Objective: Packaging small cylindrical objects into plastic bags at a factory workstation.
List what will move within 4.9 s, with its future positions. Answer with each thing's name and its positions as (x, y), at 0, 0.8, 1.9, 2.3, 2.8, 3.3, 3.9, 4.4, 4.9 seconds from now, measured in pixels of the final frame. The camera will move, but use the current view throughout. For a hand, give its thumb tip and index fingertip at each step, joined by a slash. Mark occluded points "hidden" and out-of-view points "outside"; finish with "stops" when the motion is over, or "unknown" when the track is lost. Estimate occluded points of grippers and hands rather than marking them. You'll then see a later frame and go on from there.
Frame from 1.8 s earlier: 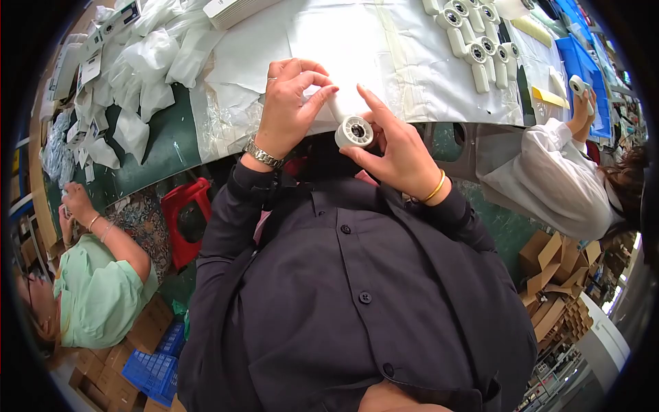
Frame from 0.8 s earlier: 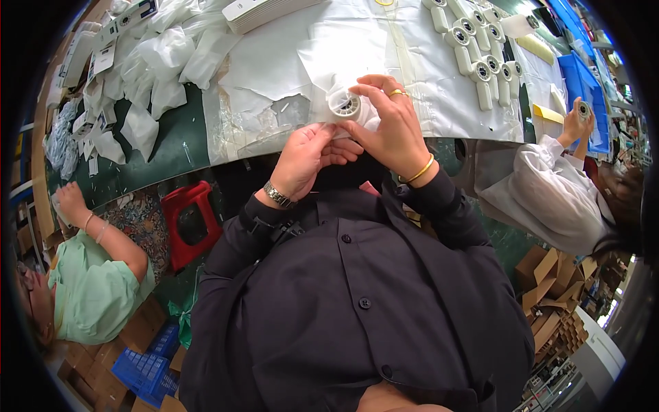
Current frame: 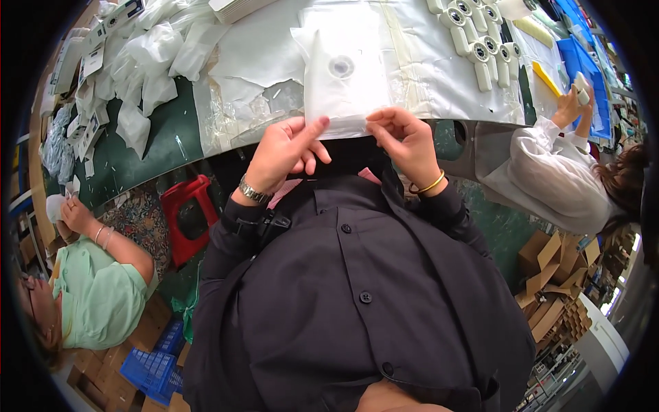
white handheld mini fan: (333, 62) (333, 63) (329, 81) (328, 92) (328, 91) (297, 80) (118, 142) stops
translucent white plastic bag: (338, 80) (335, 78) (330, 99) (331, 92) (331, 93) (302, 79) (118, 142) stops
white handheld mini fan: (481, 64) (481, 64) (481, 64) (481, 64) (481, 64) (481, 64) (481, 64) (475, 62) (458, 62)
left hand: (322, 119)/(324, 137) (312, 118)/(314, 138) (302, 127)/(319, 112) (308, 92)/(305, 92) (321, 84)/(303, 76) (304, 90)/(293, 69) (125, 137)/(110, 144) (201, 100)/(186, 88) (339, 98)/(342, 76)
right hand: (370, 126)/(372, 116) (317, 138)/(325, 128) (363, 127)/(348, 115) (354, 89)/(360, 93) (362, 80)/(370, 86) (372, 91)/(367, 82) (431, 81)/(433, 74) (466, 75)/(481, 68) (469, 80)/(458, 52)

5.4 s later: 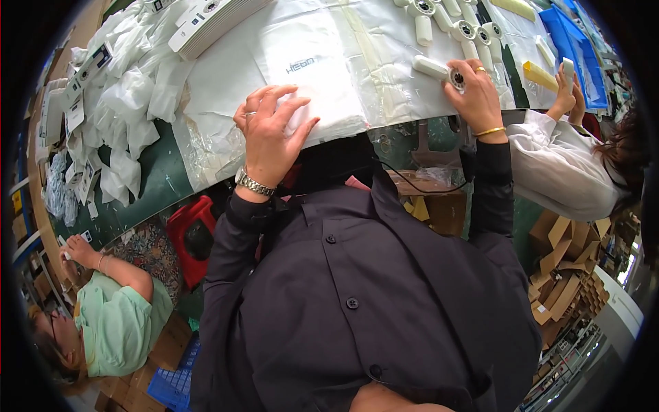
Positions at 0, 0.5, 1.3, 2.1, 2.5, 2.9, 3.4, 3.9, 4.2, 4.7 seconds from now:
white handheld mini fan: (443, 73) (340, 126) (345, 131) (318, 114) (309, 95) (283, 86) stops
translucent white plastic bag: (309, 74) (307, 76) (307, 81) (294, 77) (300, 89) (298, 100) (308, 94) (302, 106) (300, 105) (295, 109)
left hand: (315, 121)/(309, 102) (311, 117)/(306, 110) (315, 106)/(308, 103) (306, 117)/(315, 110) (303, 127)/(319, 132) (293, 241)/(294, 228) (355, 221)/(363, 202) (285, 111)/(278, 98) (291, 149)/(288, 156) (277, 149)/(284, 162)
right hand: (449, 82)/(447, 61) (345, 141)/(347, 114) (342, 141)/(352, 114) (315, 137)/(326, 104) (318, 106)/(322, 85) (337, 106)/(328, 90) (342, 117)/(352, 102) (352, 127)/(353, 119) (347, 133)/(348, 124) (291, 166)/(294, 156)

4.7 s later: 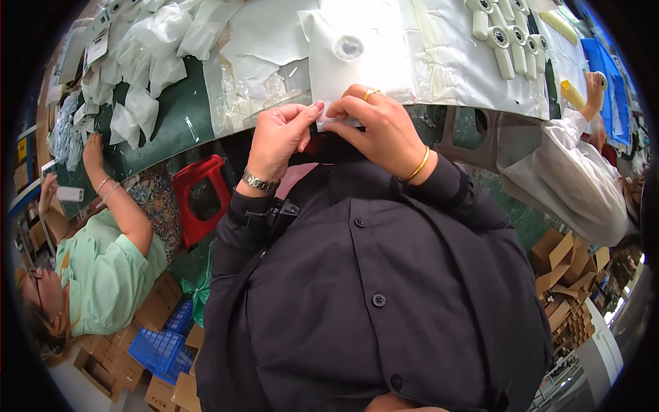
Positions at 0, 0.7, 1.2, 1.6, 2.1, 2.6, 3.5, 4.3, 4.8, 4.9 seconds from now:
white handheld mini fan: (340, 43) (337, 47) (336, 48) (337, 48) (337, 48) (337, 49) (333, 57) (334, 73) (332, 65) (322, 67)
translucent white plastic bag: (345, 68) (341, 71) (341, 65) (344, 68) (342, 69) (342, 68) (339, 81) (340, 75) (334, 66) (324, 67)
left hand: (318, 105)/(322, 120) (308, 106)/(309, 122) (318, 105)/(320, 123) (318, 104)/(321, 121) (321, 106)/(321, 125) (324, 105)/(323, 124) (299, 108)/(310, 95) (323, 70)/(307, 78) (364, 73)/(326, 45) (355, 73)/(316, 47)
right hand: (332, 123)/(337, 114) (414, 106)/(417, 98) (325, 125)/(332, 114) (343, 130)/(352, 119) (339, 123)/(345, 114) (335, 132)/(340, 123) (386, 111)/(373, 97) (366, 66)/(375, 62) (344, 319)/(304, 323) (283, 308)/(219, 285)

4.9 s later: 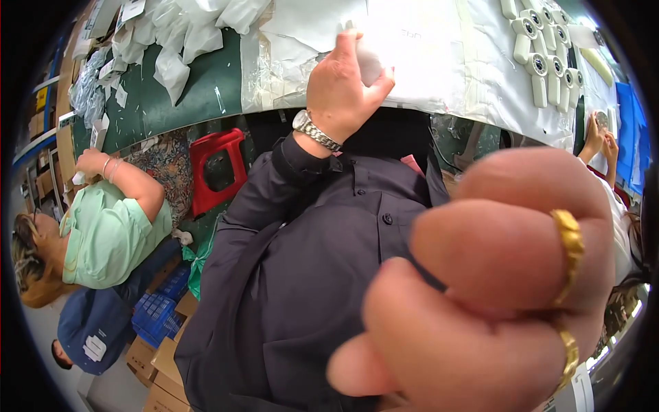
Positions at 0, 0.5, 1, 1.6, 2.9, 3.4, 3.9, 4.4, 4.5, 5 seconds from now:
white handheld mini fan: (364, 60) (164, 72) (159, 75) stops
translucent white plastic bag: (367, 60) (164, 72) (159, 75) stops
white handheld mini fan: (537, 77) (537, 77) (537, 77) (530, 90) (438, 61) (441, 60) (435, 60) (437, 76) (441, 79) (440, 61)
left hand: (396, 72)/(362, 38) (180, 67)/(151, 82) (157, 71)/(137, 83) (383, 83)/(397, 64) (419, 73)/(410, 57) (422, 74)/(414, 61) (418, 74)/(410, 60) (407, 72)/(403, 63) (411, 70)/(407, 63) (411, 60)/(404, 54)
right hand: (291, 296)/(235, 266) (392, 297)/(382, 240) (486, 87)/(491, 85) (535, 100)/(540, 81) (442, 88)/(458, 66) (444, 82)/(461, 65) (441, 85)/(458, 68) (428, 103)/(454, 82) (432, 104)/(459, 83) (441, 84)/(463, 70)

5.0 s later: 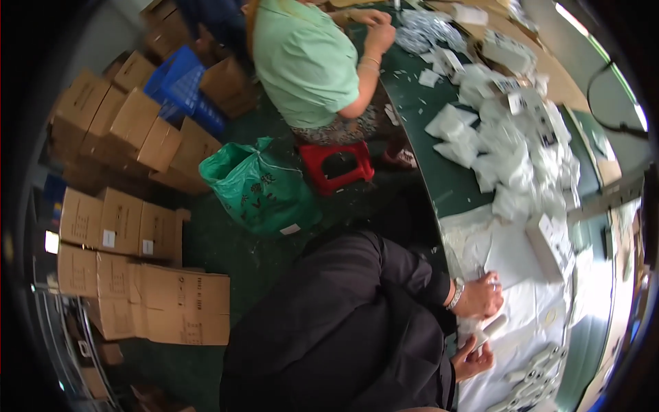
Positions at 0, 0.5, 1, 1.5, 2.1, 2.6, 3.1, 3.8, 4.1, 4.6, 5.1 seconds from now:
white handheld mini fan: (488, 332) (489, 329) (486, 328) (484, 329) (485, 328) (487, 331) (488, 331) (487, 330) (487, 329) (482, 336) (491, 353)
right hand: (473, 338)/(487, 347) (481, 333)/(491, 344) (462, 337)/(468, 346) (465, 336)/(486, 345) (470, 334)/(477, 345) (473, 332)/(481, 343) (470, 332)/(480, 342) (469, 333)/(479, 340) (467, 333)/(478, 340) (465, 339)/(477, 346) (468, 354)/(477, 369)

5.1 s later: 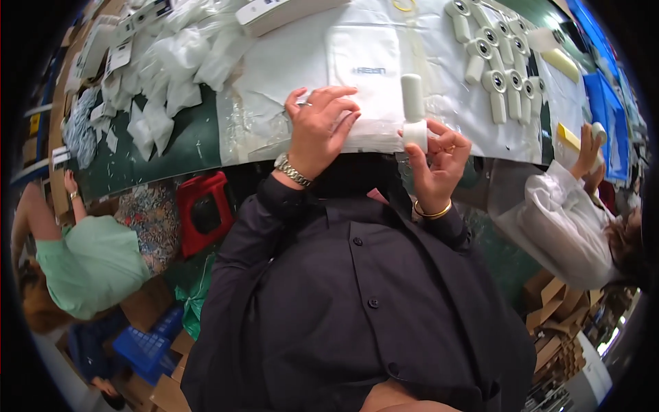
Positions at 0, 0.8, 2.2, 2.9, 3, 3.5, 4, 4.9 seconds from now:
white handheld mini fan: (414, 118) (381, 150) (365, 81) (363, 91) (361, 92) (362, 92) (350, 100) (345, 116)
translucent white plastic bag: (366, 82) (362, 85) (356, 101) (363, 115) (363, 118) (358, 117) (346, 126) (348, 124)
left hand: (356, 116)/(355, 109) (356, 109)/(353, 106) (347, 138)/(359, 147) (341, 140)/(340, 152) (344, 143)/(342, 156) (343, 147)/(343, 161) (308, 152)/(310, 162) (330, 116)/(326, 118)
right hand: (407, 145)/(437, 135) (377, 173)/(405, 150) (375, 104)/(383, 80) (396, 157)/(398, 153) (375, 160)/(377, 159) (349, 166)/(353, 159) (448, 160)/(452, 152) (376, 112)/(381, 118)

